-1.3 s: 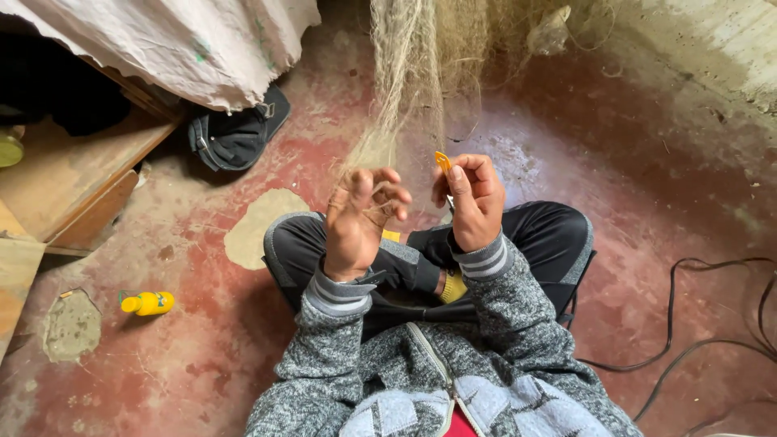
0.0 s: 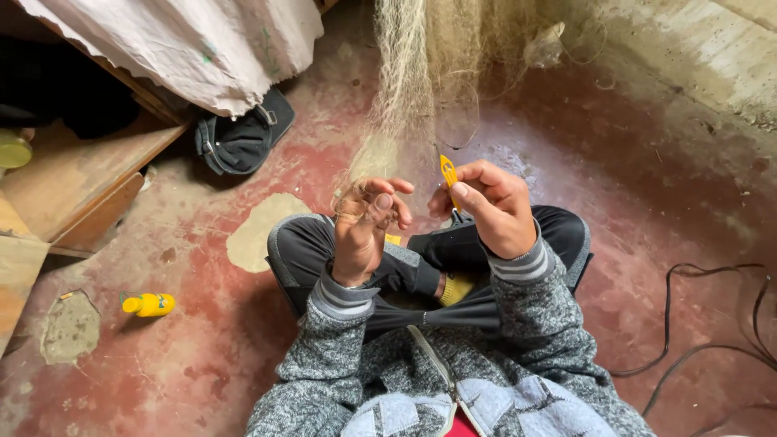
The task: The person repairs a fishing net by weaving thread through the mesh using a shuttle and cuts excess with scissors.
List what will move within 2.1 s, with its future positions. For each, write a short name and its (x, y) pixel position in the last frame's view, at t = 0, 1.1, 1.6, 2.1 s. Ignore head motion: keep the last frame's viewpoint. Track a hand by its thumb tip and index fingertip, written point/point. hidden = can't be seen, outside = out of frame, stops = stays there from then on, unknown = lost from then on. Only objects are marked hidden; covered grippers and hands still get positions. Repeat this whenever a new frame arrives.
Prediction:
orange netting shuttle: (450, 177) (449, 158) (516, 137) (580, 128)
left hand: (387, 196)/(390, 192) (372, 191)/(378, 196) (365, 190)/(371, 194) (365, 196)/(373, 202)
right hand: (454, 187)/(442, 187) (467, 165)/(458, 163) (520, 149)/(521, 147) (581, 143)/(582, 142)

